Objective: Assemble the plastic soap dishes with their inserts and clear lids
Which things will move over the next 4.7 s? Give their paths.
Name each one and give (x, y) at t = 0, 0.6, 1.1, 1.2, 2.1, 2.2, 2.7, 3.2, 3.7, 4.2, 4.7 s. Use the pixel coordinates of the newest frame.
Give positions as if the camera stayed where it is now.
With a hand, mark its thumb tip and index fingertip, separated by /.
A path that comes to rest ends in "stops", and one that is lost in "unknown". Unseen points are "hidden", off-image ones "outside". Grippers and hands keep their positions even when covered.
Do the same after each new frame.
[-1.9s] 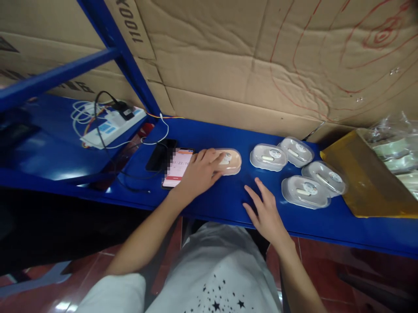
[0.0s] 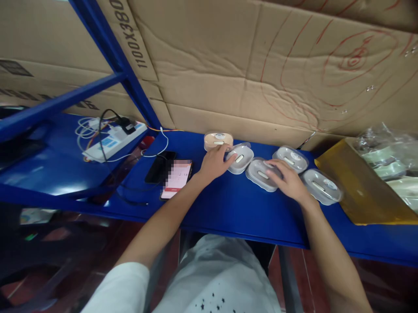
clear lid of peach dish: (219, 139) (218, 141) (210, 138) (209, 139) (198, 141) stops
clear oval lid: (240, 156) (247, 147) stops
grey slotted insert: (263, 176) (261, 179) (261, 179) (261, 179) (258, 182) (258, 181) (260, 168) (270, 162) (258, 172) stops
cream soap dish base: hidden hidden hidden hidden hidden hidden (247, 191) (247, 191) (247, 191) (249, 197) (237, 199)
clear oval lid: (292, 157) (285, 158) (279, 159) (282, 158) (303, 158) stops
grey slotted insert: (321, 187) (321, 187) (321, 187) (321, 187) (321, 187) (321, 187) (321, 187) (321, 187) (305, 190) (294, 194) (293, 195)
clear oval lid: (323, 184) (323, 184) (323, 184) (323, 184) (323, 184) (323, 184) (323, 184) (323, 184) (308, 186) (306, 178) (316, 182)
left hand: (235, 156)/(233, 149) (220, 144)/(216, 135) (215, 136)/(211, 137) (215, 136)/(211, 139) (225, 156)/(224, 151) (224, 154)/(224, 151) (236, 159)/(237, 154) (242, 168)/(241, 163) (234, 160)/(240, 155) (255, 207)/(257, 193) (238, 219)/(242, 204)
right hand: (266, 173)/(265, 163) (287, 159)/(287, 155) (289, 159)/(287, 154) (290, 158)/(288, 154) (266, 178)/(260, 175) (259, 183)/(259, 179) (269, 172)/(266, 168) (277, 168)/(276, 158) (300, 189)/(301, 179) (301, 179)/(306, 165) (289, 205)/(289, 193)

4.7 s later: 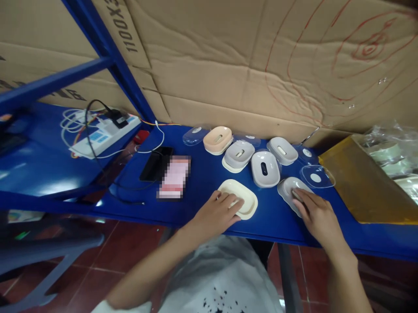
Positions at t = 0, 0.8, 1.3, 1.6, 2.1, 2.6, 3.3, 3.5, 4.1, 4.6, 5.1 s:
grey slotted insert: (265, 169) (265, 169) (265, 169) (265, 169) (260, 175) (274, 161) (280, 163) stops
cream soap dish base: (238, 199) (237, 199) (237, 199) (236, 198) (229, 187) (224, 191) (227, 212) (228, 216) (216, 191) stops
clear oval lid: (272, 173) (272, 173) (272, 173) (272, 173) (272, 173) (272, 173) (272, 173) (272, 173) (272, 173) (289, 189) (276, 205)
grey slotted insert: (283, 150) (284, 154) (284, 156) (287, 155) (301, 150) stops
grey slotted insert: (296, 195) (266, 149) (268, 143) stops
cream soap dish base: (291, 203) (291, 203) (291, 203) (291, 203) (291, 203) (291, 203) (284, 207) (290, 210) (264, 205) (256, 205) (254, 207)
left hand: (239, 220)/(243, 204) (240, 219)/(243, 204) (239, 217)/(243, 204) (239, 216)/(242, 203) (236, 188)/(238, 175) (235, 159)/(237, 149) (226, 226)/(232, 199) (220, 230)/(228, 207) (214, 205)/(217, 191) (243, 230)/(248, 218) (237, 219)/(246, 210)
right hand: (292, 205)/(291, 192) (277, 157)/(272, 148) (280, 164)/(283, 163) (298, 155)/(296, 153) (267, 174)/(263, 163) (286, 170)/(276, 168) (278, 188)/(272, 177) (286, 224)/(289, 204) (271, 209)/(266, 193) (288, 202)/(291, 193) (280, 223)/(279, 205)

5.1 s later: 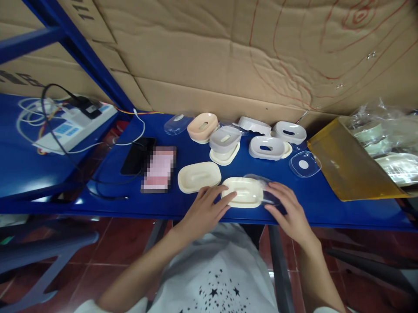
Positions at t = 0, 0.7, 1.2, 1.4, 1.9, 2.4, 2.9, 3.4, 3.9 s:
grey slotted insert: (266, 148) (266, 148) (267, 146) (264, 151) (238, 189) (227, 195) (239, 182) (236, 188) (232, 191)
clear oval lid: (261, 188) (271, 174) (285, 180) stops
cream soap dish base: (242, 192) (240, 190) (241, 190) (240, 176) (243, 160) (253, 172) (241, 199) (235, 203) (232, 206)
left hand: (226, 205)/(234, 195) (214, 192)/(213, 176) (230, 206)/(233, 194) (232, 187)/(233, 182) (228, 218)/(231, 204) (220, 210)/(223, 202) (231, 200)/(235, 195) (225, 204)/(231, 199) (221, 208)/(226, 198)
right hand: (268, 205)/(267, 188) (275, 192)/(273, 182) (269, 158)/(264, 150) (270, 166)/(266, 160) (249, 205)/(240, 193) (262, 189)/(257, 184) (258, 204)/(263, 188) (249, 210)/(241, 200) (248, 213)/(240, 204)

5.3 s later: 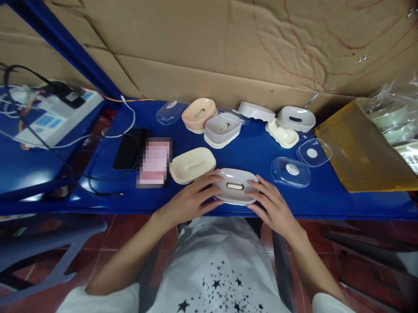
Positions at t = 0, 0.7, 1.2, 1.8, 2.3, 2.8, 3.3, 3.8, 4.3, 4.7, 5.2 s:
grey slotted insert: (223, 127) (223, 127) (223, 127) (223, 127) (223, 127) (225, 128) (232, 160) (234, 183) (227, 180) (218, 185) (213, 188)
grey slotted insert: (235, 186) (234, 188) (236, 180) (237, 177) (241, 171) (257, 146) stops
cream soap dish base: (193, 165) (193, 165) (193, 165) (192, 165) (194, 165) (201, 168) (201, 168) (193, 169) (218, 189) (219, 197) (217, 199)
cream soap dish base: (235, 200) (234, 202) (235, 193) (236, 190) (240, 183) hidden hidden hidden hidden hidden hidden
left hand: (221, 202)/(223, 196) (220, 203)/(223, 199) (220, 201)/(223, 193) (200, 180)/(202, 167) (201, 178)/(204, 170) (223, 146)/(221, 130) (225, 178)/(224, 170) (197, 186)/(201, 176) (210, 202)/(209, 188) (208, 201)/(206, 179) (206, 205)/(206, 194)
right hand: (250, 206)/(246, 197) (247, 207)/(241, 198) (249, 200)/(242, 187) (265, 192)/(261, 177) (249, 190)/(242, 181) (246, 165)/(242, 158) (250, 184)/(252, 166) (244, 200)/(240, 190) (241, 202)/(232, 191) (234, 203)/(218, 194) (237, 190)/(222, 179)

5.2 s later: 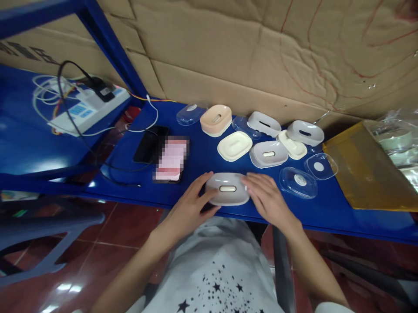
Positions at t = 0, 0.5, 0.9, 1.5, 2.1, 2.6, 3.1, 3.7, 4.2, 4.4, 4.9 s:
grey slotted insert: (227, 189) (218, 186) (219, 184) (231, 192) (229, 193) (231, 165) (236, 157) stops
clear oval lid: (245, 127) (242, 126) (235, 138) (232, 189) (230, 191) (232, 162) (236, 153) stops
clear oval lid: (298, 183) (298, 183) (298, 183) (298, 183) (298, 183) (292, 188) (245, 191) (229, 189) (229, 190) (228, 187) (226, 180)
cream soap dish base: (292, 145) (292, 145) (292, 145) (292, 145) (292, 145) (292, 145) (292, 145) (293, 144) (293, 156) (278, 187) (266, 187)
clear oval lid: (321, 166) (321, 166) (321, 166) (321, 166) (321, 166) (321, 166) (321, 166) (322, 179) stops
left hand: (217, 204)/(218, 194) (212, 203)/(211, 195) (213, 203)/(213, 193) (221, 210)/(219, 175) (223, 209)/(226, 181) (230, 178)/(218, 157) (238, 212)/(244, 199) (223, 204)/(225, 190) (224, 206)/(223, 186) (223, 204)/(222, 185) (217, 195)/(221, 182)
right hand: (248, 193)/(236, 181) (250, 137)/(248, 129) (235, 148)/(236, 134) (236, 212)/(228, 193) (235, 214)/(229, 196) (285, 210)/(285, 196) (306, 186)/(314, 173) (295, 168)/(295, 156) (299, 176)/(294, 168) (289, 211)/(282, 202) (295, 194)/(295, 180)

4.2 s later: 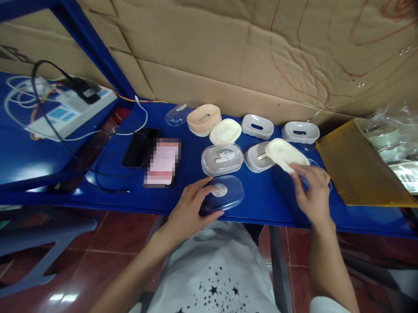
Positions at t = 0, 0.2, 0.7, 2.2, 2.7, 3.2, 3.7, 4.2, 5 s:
cream soap dish base: (225, 132) (225, 132) (225, 132) (225, 132) (225, 132) (225, 132) (225, 132) (225, 132) (239, 126)
clear oval lid: (221, 193) (220, 191) (220, 184) (220, 184) (219, 184) (252, 187) (250, 189) (254, 187) (281, 169)
grey slotted insert: (300, 132) (300, 132) (300, 132) (262, 188) (257, 188) (253, 192) (250, 192) (254, 189) (281, 173)
cream soap dish base: (287, 156) (273, 187) (261, 187) (257, 196) (253, 197) (252, 204) (250, 204) hidden hidden
clear oval lid: (317, 176) (317, 176) (317, 176) (317, 176) (317, 176) (317, 176) (317, 176) (317, 176) (319, 186)
left hand: (218, 209)/(217, 189) (217, 207)/(216, 188) (211, 198)/(214, 184) (217, 198)/(220, 184) (210, 197)/(213, 182) (246, 205)/(253, 192) (241, 206)/(251, 196) (253, 208)/(257, 188) (243, 142)/(240, 133)
right hand: (293, 176)/(288, 168) (284, 211)/(277, 203) (290, 193)/(289, 179) (257, 204)/(253, 193) (254, 208)/(245, 195) (266, 208)/(269, 191) (261, 210)/(263, 196) (280, 201)/(288, 183) (307, 198)/(310, 184)

